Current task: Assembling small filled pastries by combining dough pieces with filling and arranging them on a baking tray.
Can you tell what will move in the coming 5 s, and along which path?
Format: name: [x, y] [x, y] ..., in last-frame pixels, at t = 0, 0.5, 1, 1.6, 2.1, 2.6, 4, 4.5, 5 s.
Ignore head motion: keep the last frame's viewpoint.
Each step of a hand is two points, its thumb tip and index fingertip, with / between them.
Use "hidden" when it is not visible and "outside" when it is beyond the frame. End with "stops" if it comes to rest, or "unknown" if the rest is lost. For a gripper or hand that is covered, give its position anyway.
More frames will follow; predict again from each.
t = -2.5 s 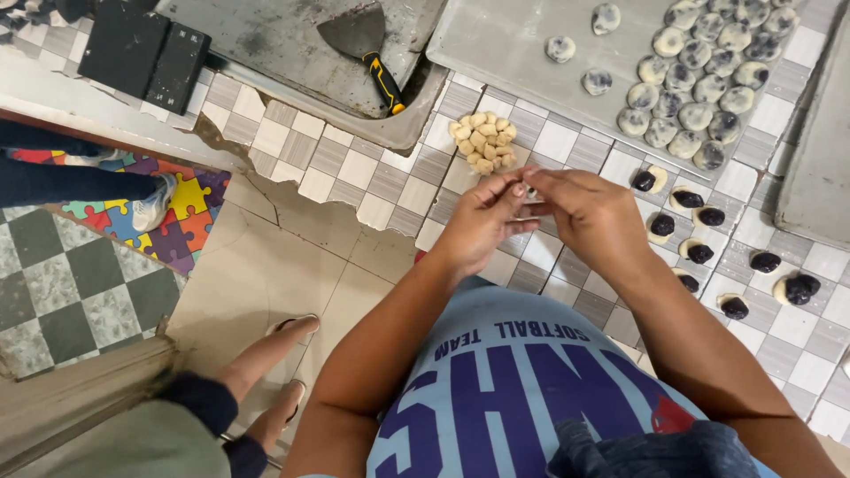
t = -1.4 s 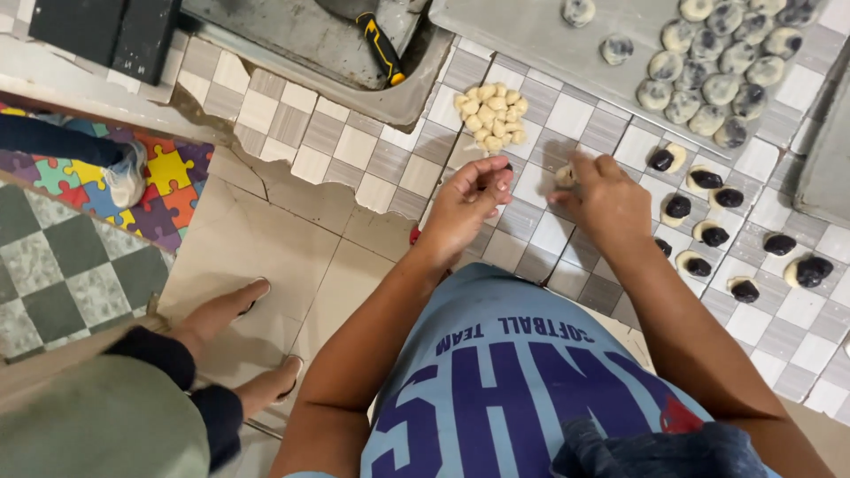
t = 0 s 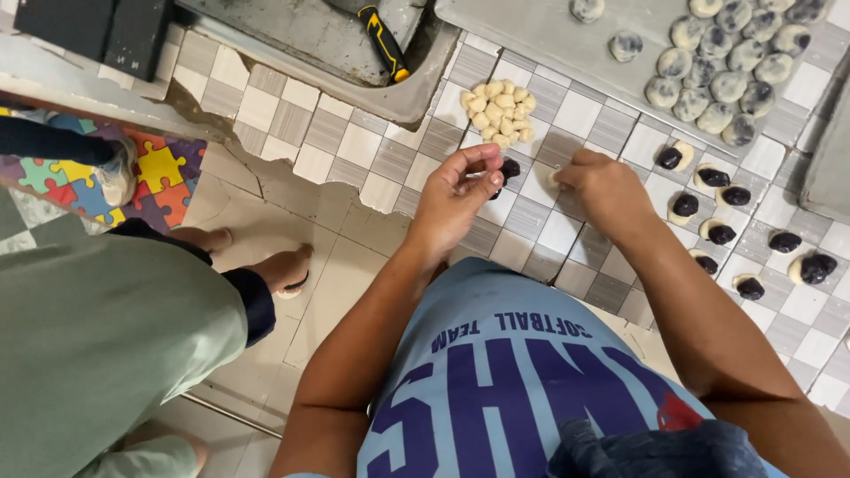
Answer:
small round filled pastry: [556, 179] [556, 174] [555, 172] [554, 178] outside outside outside stops
small dough round with dark filling: [632, 226] [632, 226] [632, 226] [632, 226] [632, 226] [632, 226] [618, 232] [682, 246] [672, 251]
left hand: [502, 176]/[495, 147] [487, 168]/[480, 140] [464, 164]/[468, 138] [522, 147]/[518, 113] [505, 53]/[505, 26] [547, 39]/outside [606, 241]/[626, 206] [672, 252]/[672, 236] [666, 264]/[654, 223]
right hand: [562, 187]/[559, 189] [560, 186]/[565, 189] [562, 179]/[578, 170] [559, 187]/[566, 169] outside [642, 103]/[648, 83] [609, 245]/[617, 230] [670, 258]/[714, 204] [667, 250]/[683, 238]

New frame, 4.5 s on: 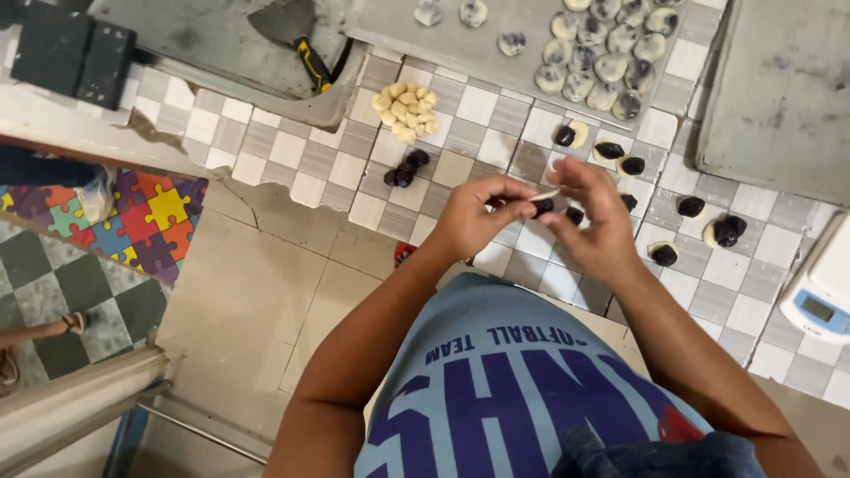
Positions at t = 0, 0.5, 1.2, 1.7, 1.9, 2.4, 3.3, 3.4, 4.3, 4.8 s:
small dough round with dark filling: [542, 202] [507, 197] [456, 188] [457, 176] [467, 165] [455, 154] [487, 162] [494, 169] [504, 183] [463, 169]
left hand: [539, 210]/[538, 196] [512, 213]/[494, 175] [458, 195]/[450, 172] [463, 187]/[465, 155] [460, 176]/[456, 153] [439, 184]/[430, 126] [473, 164]/[484, 159] [484, 164]/[493, 161] [497, 168]/[507, 188] [419, 150]/[446, 160]
right hand: [540, 217]/[566, 160] [513, 201]/[519, 186] [473, 192]/[469, 158] [473, 180]/[461, 173] [474, 188]/[491, 132] [463, 170]/[457, 137] [478, 173]/[494, 142] [476, 188]/[493, 149] [504, 194]/[511, 180] [463, 175]/[470, 167]

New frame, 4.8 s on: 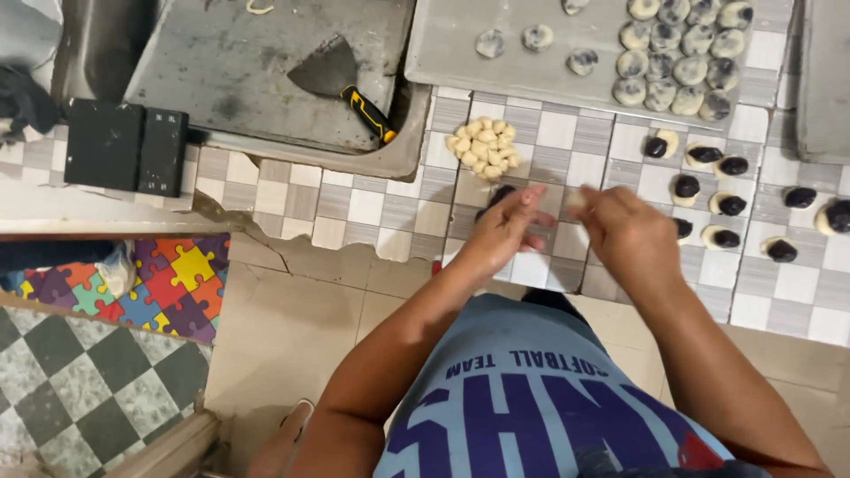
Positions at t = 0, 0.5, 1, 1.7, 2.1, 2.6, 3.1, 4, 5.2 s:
small dough round with dark filling: [576, 202] [570, 178] [568, 180] [568, 180] [562, 181] [565, 192] [591, 15] hidden [592, 29]
left hand: [531, 191]/[546, 192] [457, 171]/[470, 163] [453, 151]/[463, 146] [487, 133]/[490, 126] [498, 140]/[489, 124] [482, 145]/[456, 124] [469, 138]/[440, 113] [457, 133]/[432, 113] [478, 67]/[494, 25]
right hand: [575, 208]/[581, 198] [570, 204]/[571, 159] [574, 147]/[591, 106] [554, 150]/[585, 89] [566, 188]/[578, 158] [572, 201]/[575, 189] [601, 31]/[592, 43] [551, 19]/outside [567, 90]/[585, 38]

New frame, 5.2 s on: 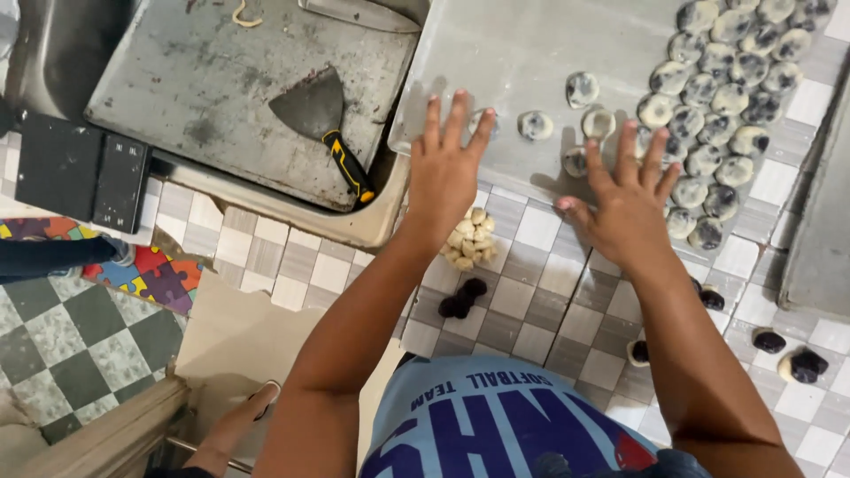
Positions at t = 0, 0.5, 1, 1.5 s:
small dough round with dark filling: [599, 123] [599, 123] [600, 120] [674, 171]
left hand: [467, 153]/[490, 114] [478, 122]/[492, 91] [523, 128]/[533, 86] [587, 155]/[585, 149]
right hand: [555, 200]/[586, 143] [618, 129]/[632, 106] [608, 132]/[619, 112] [679, 181]/[679, 160]

